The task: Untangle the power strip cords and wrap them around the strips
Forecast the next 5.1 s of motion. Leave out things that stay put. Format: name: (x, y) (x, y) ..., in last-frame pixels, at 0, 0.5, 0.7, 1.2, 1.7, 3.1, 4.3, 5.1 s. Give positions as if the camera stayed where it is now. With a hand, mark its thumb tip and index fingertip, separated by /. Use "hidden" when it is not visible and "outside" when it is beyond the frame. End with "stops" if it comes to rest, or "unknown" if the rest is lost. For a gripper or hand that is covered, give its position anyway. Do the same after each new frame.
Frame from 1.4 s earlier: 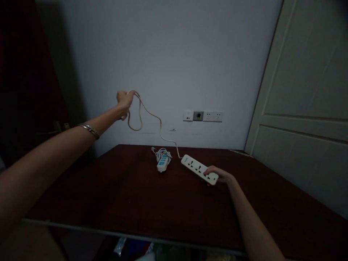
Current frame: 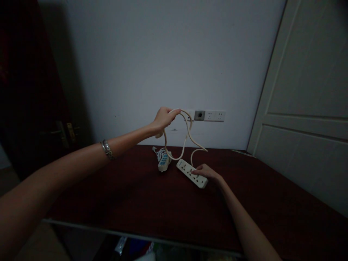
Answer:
large white power strip with cord: (192, 174) (192, 174) (192, 175) (192, 174) (188, 169) (188, 161) stops
left hand: (181, 109)/(173, 119) (180, 112)/(173, 122) (180, 113)/(172, 122) (177, 117)/(170, 125) (177, 116)/(172, 125) (173, 146)/(177, 148) (170, 128)/(168, 134) (176, 131)/(176, 138)
right hand: (192, 173)/(195, 176) (193, 172)/(194, 173) (193, 171)/(194, 172) (213, 147)/(212, 146) (182, 128)/(185, 118) (221, 113)/(219, 118) (193, 130)/(196, 137) (179, 126)/(190, 116)

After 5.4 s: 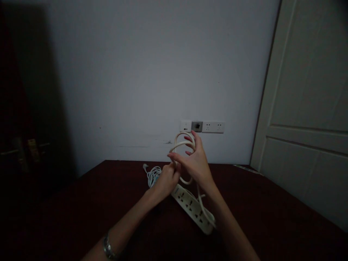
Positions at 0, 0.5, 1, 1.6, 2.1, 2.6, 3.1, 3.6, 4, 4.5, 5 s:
large white power strip with cord: (193, 207) (192, 207) (190, 209) (189, 210) (190, 211) (186, 211) (187, 210) (188, 210) (188, 210) (192, 211) (194, 210)
left hand: (180, 167)/(183, 171) (182, 176)/(182, 171) (188, 186)/(189, 183) (188, 191)/(191, 180) (183, 174)/(185, 166) (152, 145)/(150, 140) (163, 158)/(163, 154) (174, 177)/(175, 175) (156, 147)/(153, 149) (138, 142)/(137, 146) (126, 123)/(123, 126)
right hand: (170, 155)/(191, 131) (177, 149)/(182, 140) (173, 151)/(183, 156) (166, 158)/(169, 161) (167, 154)/(166, 152) (169, 186)/(168, 194) (175, 169)/(177, 174) (176, 166)/(178, 170) (184, 171)/(189, 175) (190, 198)/(198, 192) (197, 218)/(191, 195)

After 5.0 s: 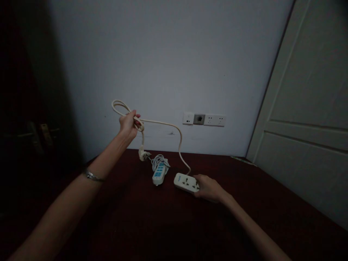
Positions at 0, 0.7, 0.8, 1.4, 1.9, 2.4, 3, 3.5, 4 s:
large white power strip with cord: (195, 187) (214, 187) (209, 186) (201, 188) (203, 187) (198, 179) stops
right hand: (196, 195)/(192, 177) (215, 191)/(210, 181) (208, 190)/(204, 180) (199, 190)/(198, 184) (193, 167)/(189, 156) (184, 143)/(186, 137) (197, 134)/(201, 133) (196, 135)/(202, 138) (195, 137)/(198, 135)

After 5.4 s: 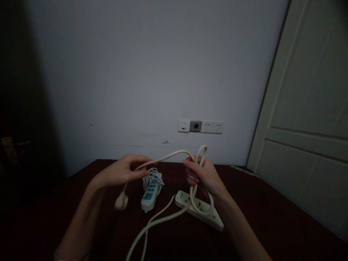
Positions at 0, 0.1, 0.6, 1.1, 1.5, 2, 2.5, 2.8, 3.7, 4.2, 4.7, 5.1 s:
large white power strip with cord: (200, 210) (198, 212) (194, 222) (195, 225) (190, 231) (185, 233) (186, 233) (187, 232) (187, 231) (189, 228) (196, 245) (203, 246)
left hand: (150, 171)/(155, 167) (159, 179)/(164, 170) (147, 161)/(157, 169) (161, 162)/(163, 165) (117, 139)/(121, 146) (125, 153)/(132, 153) (139, 175)/(152, 173) (146, 175)/(149, 181) (142, 154)/(142, 145) (76, 134)/(69, 128) (152, 154)/(152, 153) (166, 167)/(165, 163)
right hand: (183, 161)/(186, 163) (179, 162)/(183, 164) (157, 179)/(160, 175) (148, 183)/(155, 167) (136, 193)/(129, 193) (156, 170)/(154, 179) (161, 165)/(158, 177) (148, 175)/(148, 195) (126, 222)/(130, 211) (133, 241)/(139, 256) (166, 165)/(165, 173) (175, 157)/(172, 162)

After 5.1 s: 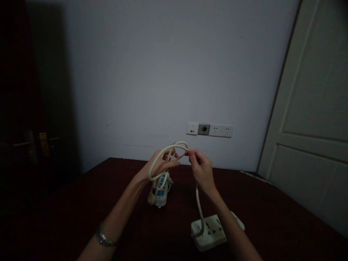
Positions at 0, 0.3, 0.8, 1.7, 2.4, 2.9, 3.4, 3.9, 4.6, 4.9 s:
large white power strip with cord: (217, 230) (217, 230) (217, 230) (215, 227) (213, 221) (212, 222) (212, 221) (210, 220) (211, 221) (213, 222)
left hand: (180, 160)/(178, 158) (166, 140)/(176, 151) (174, 163)/(177, 159) (169, 148)/(166, 156) (180, 162)/(182, 159) (179, 160)/(177, 165) (178, 161)/(170, 146) (176, 155)/(174, 154) (169, 147)/(169, 153) (172, 146)/(170, 148)
right hand: (189, 152)/(185, 157) (190, 153)/(185, 158) (185, 154)/(181, 158) (164, 171)/(178, 149) (161, 180)/(179, 146) (161, 179)/(174, 149) (169, 176)/(170, 158) (165, 183)/(162, 172) (158, 176)/(160, 175) (162, 170)/(163, 173)

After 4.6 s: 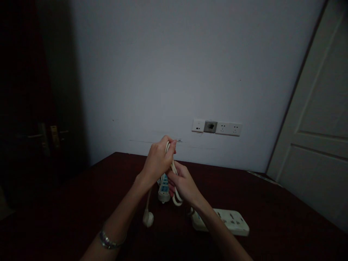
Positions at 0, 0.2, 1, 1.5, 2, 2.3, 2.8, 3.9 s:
large white power strip with cord: (220, 221) (222, 222) (226, 224) (226, 223) (234, 226) (228, 224) (223, 220) (221, 217)
left hand: (177, 142)/(176, 149) (180, 142)/(177, 144) (164, 182)/(164, 191) (160, 194)/(155, 198) (198, 179)/(190, 174) (189, 145)/(180, 147) (180, 156)/(178, 162) (180, 168)/(184, 162)
right hand: (164, 172)/(166, 171) (168, 166)/(169, 168) (192, 150)/(197, 156) (188, 154)/(192, 156) unknown

